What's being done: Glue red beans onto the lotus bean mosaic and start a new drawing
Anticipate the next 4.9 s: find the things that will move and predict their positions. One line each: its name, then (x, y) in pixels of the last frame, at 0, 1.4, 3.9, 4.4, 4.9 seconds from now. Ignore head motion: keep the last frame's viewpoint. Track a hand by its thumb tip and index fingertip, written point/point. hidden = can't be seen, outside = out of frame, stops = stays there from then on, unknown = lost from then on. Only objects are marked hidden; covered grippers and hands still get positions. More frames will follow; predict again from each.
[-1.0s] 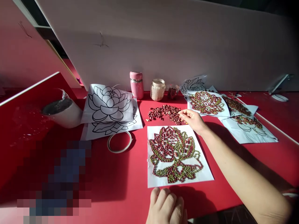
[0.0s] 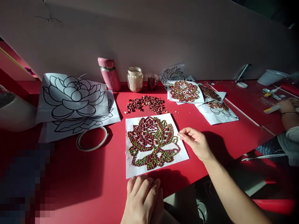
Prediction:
red bean: (178, 134) (160, 151) hidden hidden hidden
right hand: (181, 135)/(181, 135) (163, 150)/(164, 152) (146, 102)/(145, 104) (144, 100)/(144, 104) (165, 110)/(165, 112)

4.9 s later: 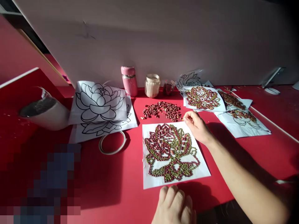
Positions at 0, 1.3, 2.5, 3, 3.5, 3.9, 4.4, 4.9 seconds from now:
red bean: (184, 119) (183, 156) hidden hidden hidden hidden hidden hidden
red bean: hidden hidden hidden hidden (183, 108) (187, 156) (181, 159) (195, 149)
right hand: (185, 118)/(185, 121) (185, 156)/(186, 158) (167, 113)/(166, 114) (161, 110)/(161, 113) (186, 111)/(185, 113) (191, 158)/(189, 160) (185, 160)/(184, 163) (197, 151)/(196, 152)

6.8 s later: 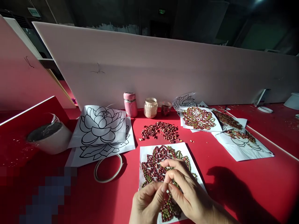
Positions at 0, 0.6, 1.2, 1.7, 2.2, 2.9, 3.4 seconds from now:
red bean: hidden hidden hidden (168, 125) (176, 134) (183, 188) (182, 187)
left hand: (168, 183)/(169, 195) (147, 140)/(148, 145) (146, 140)/(145, 144) (150, 201)/(156, 192) outside outside outside
right hand: (172, 184)/(166, 187) (164, 128)/(163, 130) (163, 129)/(162, 132) (167, 125)/(169, 127) (178, 138)/(178, 138) (187, 189)/(187, 193) (186, 187)/(186, 192)

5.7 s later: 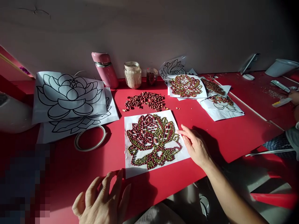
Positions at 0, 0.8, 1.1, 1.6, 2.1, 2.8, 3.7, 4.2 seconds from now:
right hand: (185, 136)/(180, 126) (189, 129)/(186, 122) (179, 118)/(176, 111) (157, 104)/(154, 102) (150, 100)/(149, 103) (148, 103)/(149, 101) (181, 148)/(180, 149) (179, 149)/(177, 151)

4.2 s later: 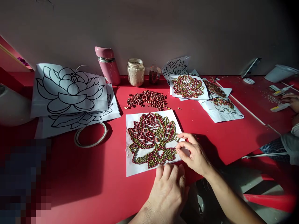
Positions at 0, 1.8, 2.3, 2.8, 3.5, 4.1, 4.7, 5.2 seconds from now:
right hand: (180, 149)/(178, 151) (151, 101)/(150, 102) (153, 100)/(152, 102) (153, 99)/(152, 102) (156, 94)/(155, 97) (151, 96)/(149, 99) (151, 96)/(150, 99) (153, 97)/(153, 99)

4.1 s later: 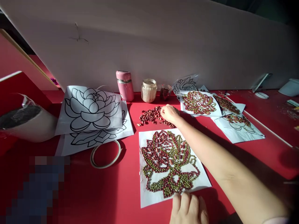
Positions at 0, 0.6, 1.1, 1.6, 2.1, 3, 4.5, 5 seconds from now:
left hand: (202, 201)/(200, 199) (211, 215)/(204, 200) unknown
right hand: (163, 112)/(162, 115) (163, 112)/(162, 115) (166, 114)/(166, 115) (165, 112)/(165, 115) (199, 165)/(198, 167) (200, 171)/(198, 171) (191, 145)/(187, 141) (163, 116)/(163, 118)

